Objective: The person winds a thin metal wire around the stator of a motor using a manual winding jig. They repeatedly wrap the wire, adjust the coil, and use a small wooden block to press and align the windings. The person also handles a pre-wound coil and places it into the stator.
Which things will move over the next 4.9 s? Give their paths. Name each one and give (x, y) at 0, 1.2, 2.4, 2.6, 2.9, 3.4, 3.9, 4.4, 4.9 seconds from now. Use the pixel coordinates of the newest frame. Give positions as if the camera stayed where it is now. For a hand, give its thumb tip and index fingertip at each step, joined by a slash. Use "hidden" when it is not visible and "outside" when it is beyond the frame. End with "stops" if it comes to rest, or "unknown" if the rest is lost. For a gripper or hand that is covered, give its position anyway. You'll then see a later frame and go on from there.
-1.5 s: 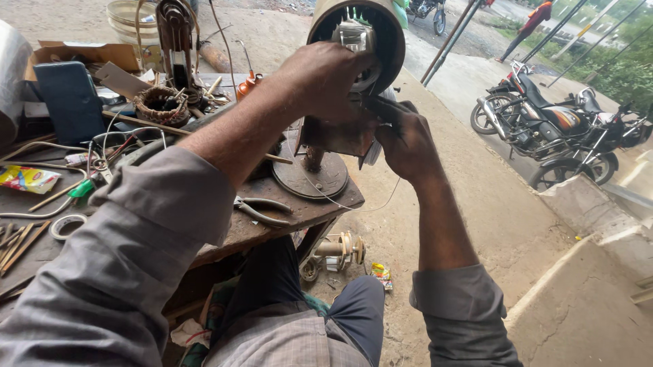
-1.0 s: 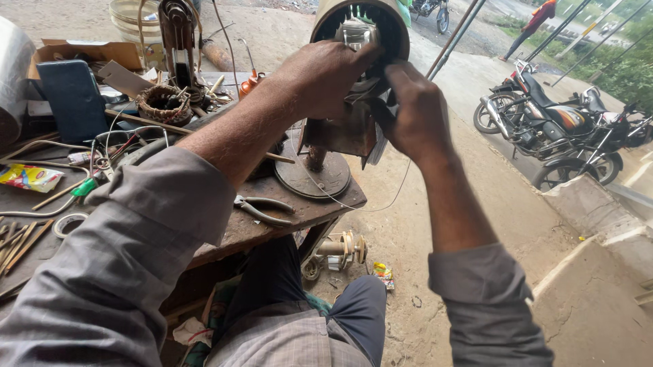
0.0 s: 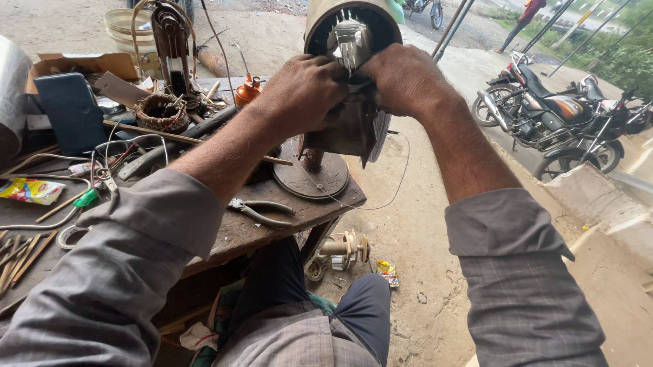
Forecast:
cylindrical motor stator: (353, 39) (353, 41) (374, 65) (356, 50) (352, 42) (353, 44) (353, 34) stops
left hand: (337, 110)/(340, 95) (326, 94)/(341, 77) (328, 93)/(366, 57) (322, 91)/(356, 57) (333, 91)/(355, 59) (321, 86)/(361, 49) (316, 58)/(290, 4) (334, 81)/(301, 40) (332, 85)/(297, 41)
right hand: (376, 97)/(367, 82) (362, 91)/(370, 92) (353, 100)/(363, 88) (353, 90)/(358, 80) (363, 91)/(364, 96) (367, 107)/(361, 103) (372, 75)/(394, 58) (357, 79)/(368, 77) (366, 83)/(384, 70)

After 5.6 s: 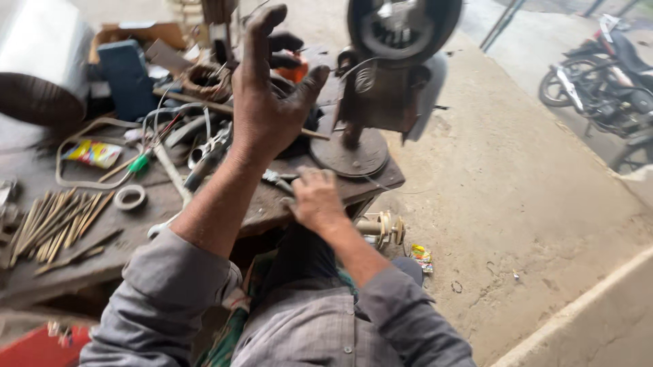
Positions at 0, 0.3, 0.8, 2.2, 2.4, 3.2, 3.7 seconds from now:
cylindrical motor stator: (403, 16) (403, 16) outside hidden hidden (421, 21) (428, 14)
rusty swivelling jig cradle: (380, 97) (380, 97) (404, 94) (398, 99) stops
dark-handled pliers: (282, 182) (315, 194) (491, 137) (526, 107) (568, 167) (402, 177) (457, 39)
white folded insulation sheet: hidden hidden hidden (487, 55) (502, 61) (271, 156) (271, 156)
left hand: (318, 76)/(278, 21) (363, 98)/(320, 35) (396, 119)/(377, 58) unknown
right hand: (286, 200)/(302, 189) (306, 199)/(317, 193) (468, 168)/(490, 157) (526, 139)/(548, 140) (524, 196)/(558, 191) (406, 209)/(415, 190) (481, 36)/(485, 28)

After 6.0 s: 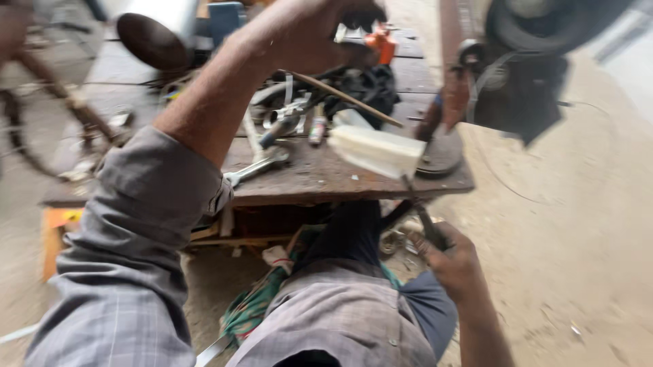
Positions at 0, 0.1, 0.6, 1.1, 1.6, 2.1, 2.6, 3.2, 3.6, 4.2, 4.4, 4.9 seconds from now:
cylindrical motor stator: (556, 18) (556, 18) (556, 18) (556, 18) (556, 18) (556, 18) outside outside outside outside outside outside
rusty swivelling jig cradle: (507, 90) (507, 90) (507, 90) (507, 90) (507, 90) (507, 90) (514, 98) (518, 95) (518, 95) (518, 96) (515, 93) (524, 93)
dark-handled pliers: (423, 214) (417, 197) (406, 158) (394, 156) (398, 164) stops
white folded insulation sheet: (377, 151) (377, 142) (356, 144) (334, 131) stops
short bamboo wedge stick: hidden hidden hidden hidden (221, 101) (470, 84) (597, 46) (610, 45) (608, 43) (597, 42) hidden hidden
right hand: (413, 235)/(420, 233) (406, 217)/(413, 220) (402, 177)/(418, 172) (388, 176)/(404, 166) (348, 194)/(348, 170) (476, 163)/(481, 156) (614, 80)/(608, 75) (616, 58)/(628, 62) (610, 57)/(622, 66) (598, 50)/(606, 49) (592, 42)/(597, 41) (607, 19)/(641, 5)

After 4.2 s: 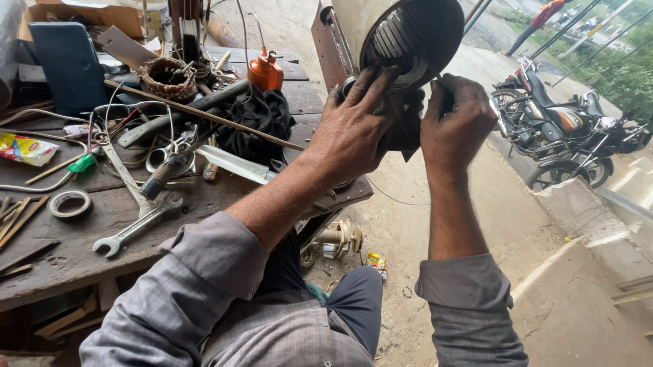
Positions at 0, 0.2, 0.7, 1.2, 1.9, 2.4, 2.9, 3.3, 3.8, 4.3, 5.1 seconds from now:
rusty swivelling jig cradle: (396, 120) (394, 119) (401, 121) (401, 124) (349, 97) stops
left hand: (376, 138)/(394, 112) (377, 136)/(401, 106) (386, 135)/(401, 104) (378, 137)/(398, 110) (407, 124)/(410, 94) (402, 133)/(417, 96) (10, 187)/(22, 161) outside outside (44, 121)/(23, 103) (366, 77)/(352, 65)
right hand: (438, 82)/(443, 81) (433, 75)/(436, 75) (438, 59)/(456, 50) (424, 44)/(455, 41) (420, 42)/(448, 42) (419, 45)/(452, 40) (415, 176)/(425, 180) (426, 213)/(431, 216) (423, 230)/(426, 233) (415, 223)/(425, 220) (399, 158)/(413, 157)

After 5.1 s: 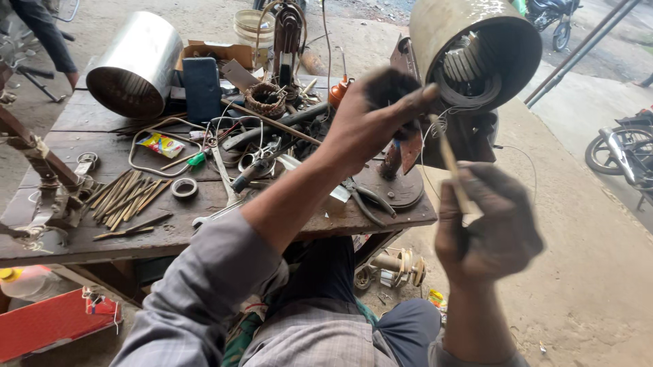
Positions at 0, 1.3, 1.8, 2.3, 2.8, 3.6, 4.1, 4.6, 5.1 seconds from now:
cylindrical motor stator: (476, 51) (452, 50) (460, 44) (458, 43) (459, 48) (448, 52) (454, 53) (459, 47) (463, 41)
rusty swivelling jig cradle: (454, 138) (421, 132) (431, 136) stops
short bamboo wedge stick: (450, 163) (458, 84) (448, 85) hidden hidden hidden hidden hidden hidden
left hand: (428, 98)/(418, 88) (417, 75)/(404, 35) (422, 76)/(406, 42) (405, 74)/(401, 50) (421, 82)/(407, 38) (422, 59)/(395, 38) (426, 79)/(401, 65) (415, 102)/(439, 72) (414, 96)/(425, 92)
right hand: (451, 173)/(466, 173) (462, 94)/(471, 85) (448, 91)/(455, 85) (420, 85)/(423, 72) (421, 112)/(440, 93) (413, 124)/(432, 95) (464, 112)/(478, 95) (457, 110)/(454, 92) (455, 103)/(453, 95)

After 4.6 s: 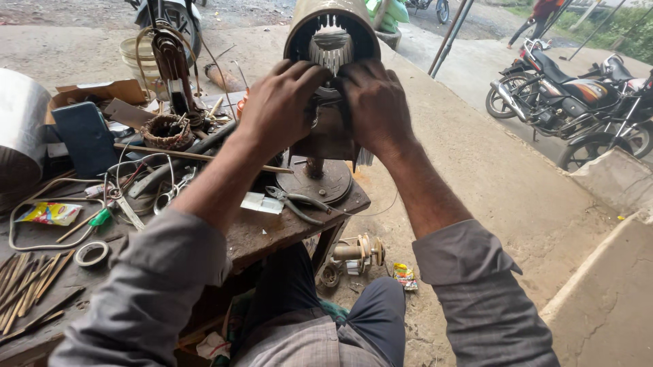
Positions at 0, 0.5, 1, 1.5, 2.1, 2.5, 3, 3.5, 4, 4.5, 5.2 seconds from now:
cylindrical motor stator: (332, 43) (334, 37) (334, 40) (332, 41) (331, 43) (332, 47) (335, 101) (331, 46) (337, 45) (346, 39) (332, 51)
rusty swivelling jig cradle: (326, 135) (326, 135) (326, 135) (326, 135) (326, 135) (326, 135) (326, 135) (326, 135) (337, 132) (319, 104) (307, 121)
left hand: (310, 102)/(321, 69) (308, 96)/(317, 91) (309, 93)/(312, 93) (312, 92)/(314, 94) (317, 94)/(324, 95) (312, 95)/(315, 99) (293, 123)/(296, 117) (308, 125)/(317, 88) (316, 150)/(317, 135) (256, 126)/(242, 93) (345, 163)/(341, 141)
right hand: (350, 101)/(342, 85) (345, 95)/(341, 88) (345, 93)/(342, 86) (345, 93)/(343, 86) (352, 97)/(352, 95) (350, 114)/(358, 113) (357, 120)/(361, 116) (350, 145)/(355, 105) (358, 143)/(371, 128) (464, 101)/(482, 88) (337, 104)/(346, 73)

